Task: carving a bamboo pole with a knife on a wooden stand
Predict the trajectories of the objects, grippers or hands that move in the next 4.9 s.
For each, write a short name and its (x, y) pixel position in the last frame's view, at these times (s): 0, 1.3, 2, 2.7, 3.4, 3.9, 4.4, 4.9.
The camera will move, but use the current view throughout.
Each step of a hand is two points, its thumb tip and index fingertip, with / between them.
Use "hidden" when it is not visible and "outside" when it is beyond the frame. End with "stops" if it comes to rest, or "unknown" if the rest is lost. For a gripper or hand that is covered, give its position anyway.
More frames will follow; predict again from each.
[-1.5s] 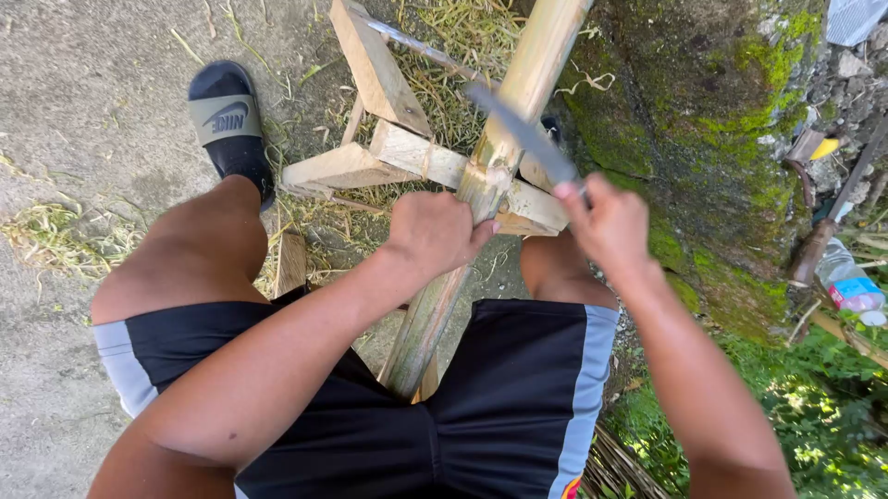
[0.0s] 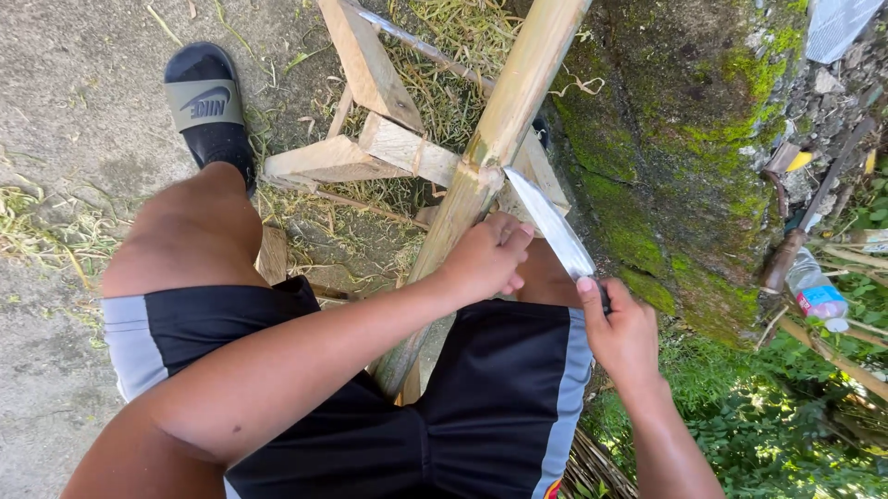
knife with dark wooden handle: (572, 254) (589, 245) (582, 257) (587, 248) (572, 255) (572, 255) (560, 264) (558, 267)
left hand: (529, 229)/(522, 234) (529, 201)/(543, 217) (527, 203)/(537, 226) (527, 201)/(542, 219) (526, 201)/(533, 225) (525, 202)/(531, 225) (521, 205)/(527, 228) (523, 209)/(523, 234)
right hand: (583, 282)/(595, 291) (601, 285)/(649, 305) (586, 296)/(630, 317) (598, 294)/(646, 318) (579, 293)/(620, 316) (581, 298)/(619, 323) (566, 307)/(602, 332) (561, 310)/(591, 329)

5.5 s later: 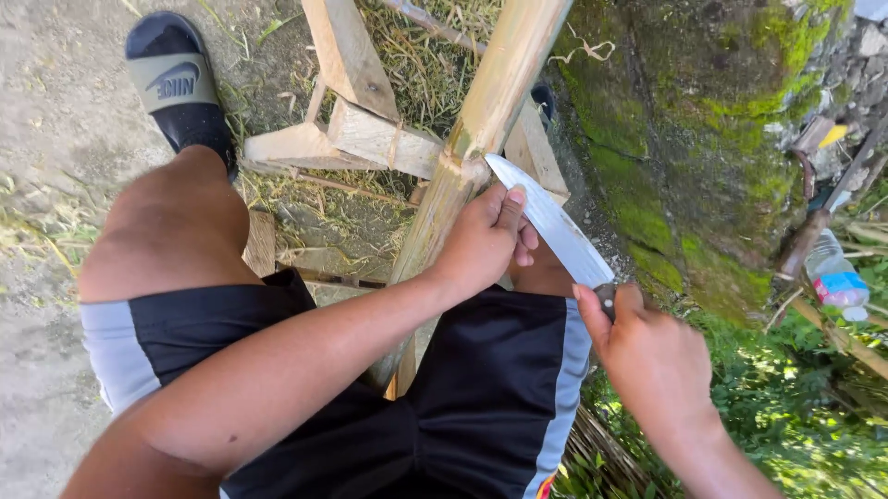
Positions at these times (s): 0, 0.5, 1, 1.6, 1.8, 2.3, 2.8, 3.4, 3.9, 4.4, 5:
knife with dark wooden handle: (577, 252) (586, 257) (546, 265) (556, 261) (525, 266) (550, 263) (500, 265) (498, 268) (515, 251) (525, 276) (533, 281)
left hand: (522, 191)/(530, 214) (532, 195)/(538, 224) (517, 199)/(521, 222) (518, 196)/(517, 220) (507, 195)/(507, 222) (518, 196)/(514, 222) (496, 188)/(486, 211) (497, 188)/(487, 209) (506, 178)/(495, 203) (518, 212)/(506, 226) (516, 206)/(510, 221)
right hand: (579, 296)/(626, 323) (594, 306)/(643, 334) (545, 306)/(569, 333) (556, 299)/(582, 301) (518, 298)/(533, 321) (547, 300)/(576, 292) (494, 295)/(484, 329) (487, 295)/(478, 327) (508, 281)/(508, 314) (510, 330)/(510, 327) (556, 352)/(537, 319)

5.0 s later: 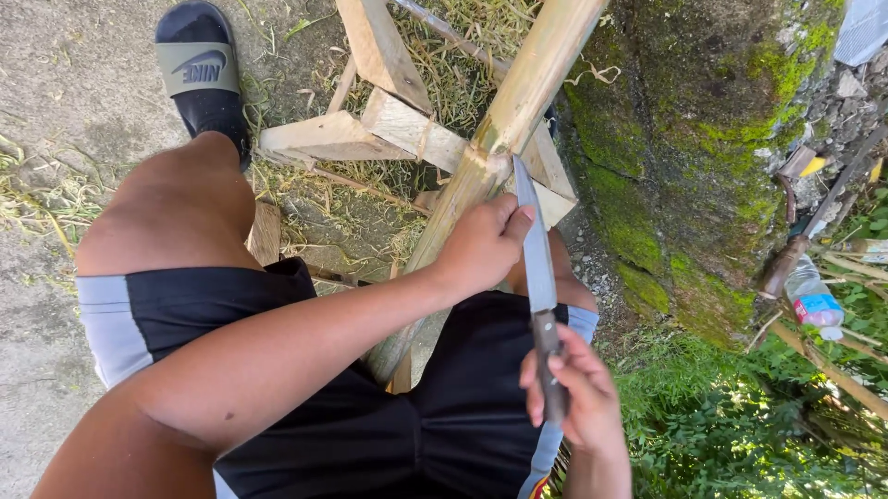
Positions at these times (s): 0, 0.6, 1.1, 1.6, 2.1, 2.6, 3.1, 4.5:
knife with dark wooden handle: (541, 284) (512, 292) (479, 290) (474, 274) (481, 284) (475, 283) (480, 276) (530, 194)
bamboo pole: (481, 168) (481, 168) (481, 168) (481, 168) (481, 168) (481, 168) (481, 168) (496, 150)
left hand: (531, 208)/(522, 224) (513, 190)/(505, 222) (506, 187)/(499, 216) (507, 174)/(498, 200) (506, 184)/(494, 214) (501, 182)/(488, 207) (507, 180)/(493, 203) (494, 228)/(449, 217)
right hand: (560, 356)/(542, 323) (519, 350)/(487, 352) (468, 337)/(440, 341) (459, 311)/(434, 314) (478, 329)/(448, 338) (469, 323)/(442, 332) (474, 314)/(447, 321) (539, 216)/(583, 222)

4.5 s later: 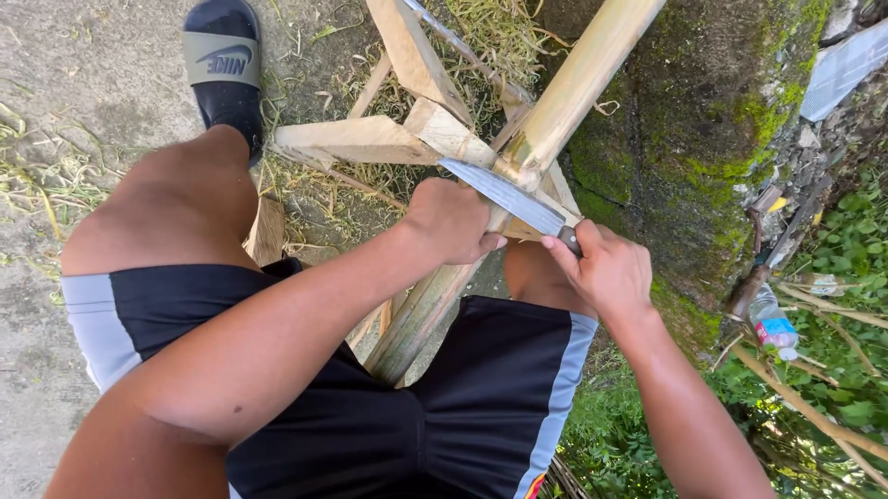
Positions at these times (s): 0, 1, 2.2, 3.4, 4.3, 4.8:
knife with dark wooden handle: (537, 215) (553, 194) (538, 195) (517, 187) (534, 181) (532, 197)
bamboo pole: (515, 172) (514, 168) (523, 201) stops
left hand: (501, 245)/(457, 231) (498, 249)/(464, 240) (527, 150)/(500, 121) (522, 129)/(492, 116) (531, 106)/(508, 106) (534, 131)/(514, 122)
right hand: (545, 237)/(585, 245) (558, 215)/(606, 225) (543, 221)/(599, 230) (514, 217)/(558, 243) (529, 205)/(572, 238) (528, 222)/(577, 245)

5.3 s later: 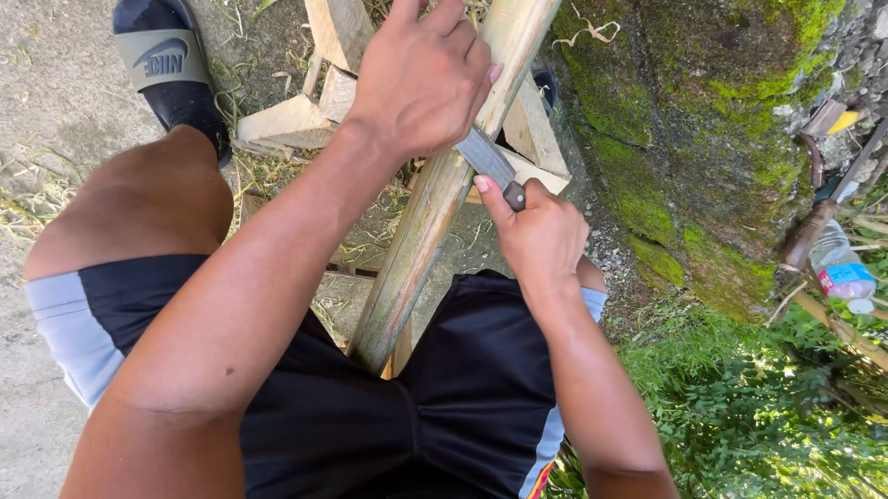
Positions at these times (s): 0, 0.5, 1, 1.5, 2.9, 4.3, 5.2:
knife with dark wooden handle: (486, 158) (488, 154) (490, 155) (482, 153) (517, 210) (511, 286) (472, 288)
left hand: (493, 69)/(457, 66) (496, 71)/(462, 68) (487, 66)/(456, 67) (507, 61)/(475, 62) (483, 29)/outside (502, 170)/(500, 206) (495, 169)/(484, 195)
right hand: (478, 182)/(524, 214) (486, 179)/(536, 213) (489, 187)/(545, 218) (471, 177)/(503, 217) (517, 240)/(541, 266) (534, 321)/(491, 335) (479, 315)/(445, 328)

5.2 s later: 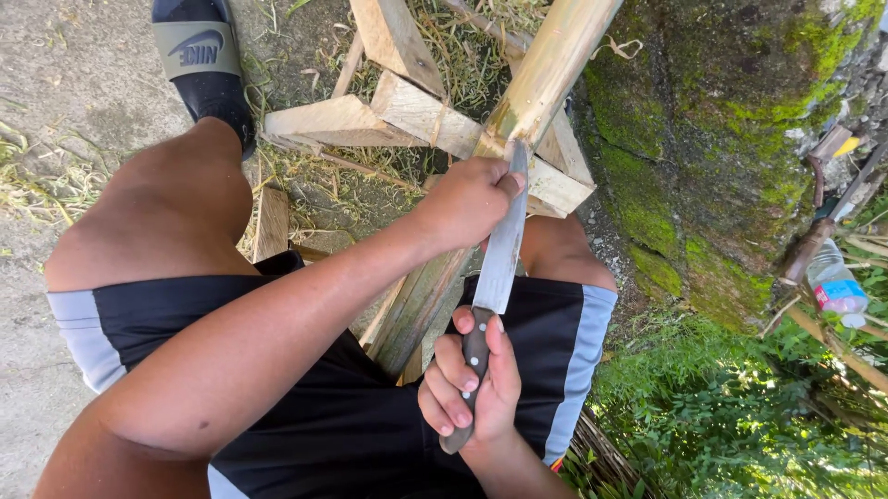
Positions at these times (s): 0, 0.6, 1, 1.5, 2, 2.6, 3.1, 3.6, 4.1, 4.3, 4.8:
knife with dark wooden handle: (491, 291) (478, 281) (490, 283) (489, 286) (475, 281) (493, 284) (472, 279) (469, 276) (491, 281) (501, 273) (542, 250)
right hand: (498, 320)/(464, 330) (490, 308)/(450, 325) (507, 313)/(469, 337) (505, 313)/(457, 333) (488, 307)/(447, 330) (505, 309)/(468, 340) (487, 302)/(451, 335) (483, 297)/(445, 329) (504, 302)/(472, 337) (514, 294)/(475, 331) (543, 277)/(529, 287)

